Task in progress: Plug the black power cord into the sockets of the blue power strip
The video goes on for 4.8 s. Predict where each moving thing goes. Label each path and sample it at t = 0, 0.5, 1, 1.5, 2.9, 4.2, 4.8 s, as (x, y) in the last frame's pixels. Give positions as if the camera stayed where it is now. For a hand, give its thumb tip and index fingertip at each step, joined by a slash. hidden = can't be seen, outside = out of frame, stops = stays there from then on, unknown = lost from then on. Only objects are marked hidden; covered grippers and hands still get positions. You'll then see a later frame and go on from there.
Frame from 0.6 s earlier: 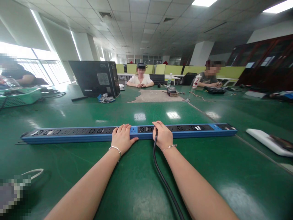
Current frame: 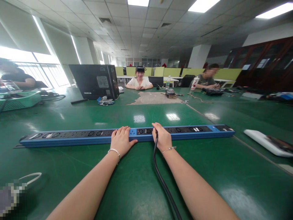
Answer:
black power cord with plug: (157, 170) (160, 174) (160, 174) (201, 172) (221, 170) (242, 169) (238, 173)
right hand: (154, 129)/(151, 125) (155, 131)/(152, 126) (157, 129)/(153, 125) (187, 124)/(185, 121) (211, 123)/(210, 120) (225, 121)/(221, 118) (215, 125)/(213, 123)

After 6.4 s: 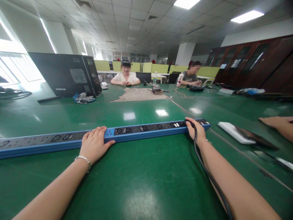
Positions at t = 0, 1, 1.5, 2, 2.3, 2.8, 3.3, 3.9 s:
black power cord with plug: (203, 165) (180, 163) (184, 163) (154, 166) (148, 167) (141, 175) (140, 173) (135, 169)
left hand: (113, 140)/(106, 128) (113, 140)/(107, 128) (113, 140)/(107, 128) (113, 140)/(108, 128) (113, 140)/(108, 128) (114, 140)/(108, 128) (136, 135)/(138, 123) (131, 116)/(132, 108)
right hand: (187, 122)/(185, 119) (168, 124)/(166, 121) (172, 118)/(169, 115) (138, 125)/(135, 122) (134, 125)/(131, 122) (135, 130)/(133, 124) (139, 137)/(139, 124) (138, 139)/(139, 126)

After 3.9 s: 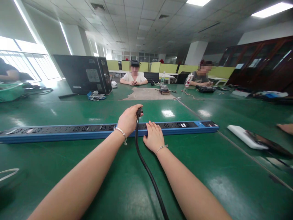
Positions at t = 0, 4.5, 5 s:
black power cord with plug: (142, 161) (93, 184) (91, 186)
left hand: (140, 113)/(141, 107) (92, 127)/(93, 121) (97, 129)/(100, 123)

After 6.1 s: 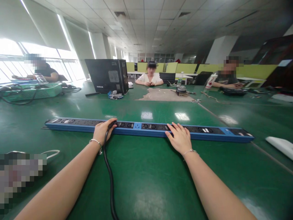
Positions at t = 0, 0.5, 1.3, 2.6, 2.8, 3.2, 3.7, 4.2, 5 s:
black power cord with plug: (108, 165) (104, 158) (127, 162) (129, 160) (130, 159) (144, 160) (165, 164) (165, 167) (167, 169)
left hand: (117, 124)/(117, 119) (116, 119)/(115, 114) (139, 125)/(141, 120) (135, 132)/(135, 118) (134, 132)/(136, 121) (140, 132)/(136, 121) (141, 132)/(136, 121) stops
right hand: (167, 131)/(168, 125) (167, 131)/(168, 125) (167, 131)/(168, 125) (138, 128)/(134, 120) (138, 127)/(134, 123) (150, 121)/(149, 115) (163, 124)/(160, 119) (161, 125)/(159, 119) (161, 127)/(160, 121)

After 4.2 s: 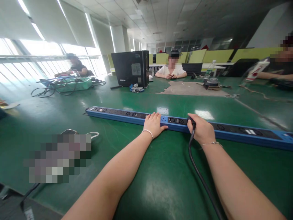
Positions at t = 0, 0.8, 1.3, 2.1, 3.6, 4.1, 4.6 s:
black power cord with plug: (194, 164) (195, 167) (223, 167) (245, 183) outside outside outside
right hand: (190, 121)/(187, 115) (190, 123)/(188, 117) (222, 115)/(221, 109) (233, 129)/(229, 123) (273, 134)/(268, 128) outside (290, 136)/(284, 130)

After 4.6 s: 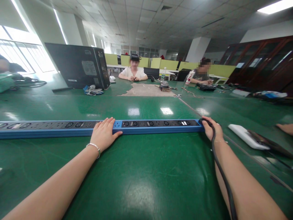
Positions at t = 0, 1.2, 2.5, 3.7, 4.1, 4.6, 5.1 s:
black power cord with plug: (218, 165) (219, 163) (200, 165) (184, 169) (170, 165) (155, 166) (147, 165)
right hand: (203, 122)/(201, 118) (206, 118)/(203, 115) (186, 117)/(183, 114) (177, 121)/(176, 116) (155, 118)/(153, 115) (143, 120)/(141, 115) (141, 122)/(139, 117)

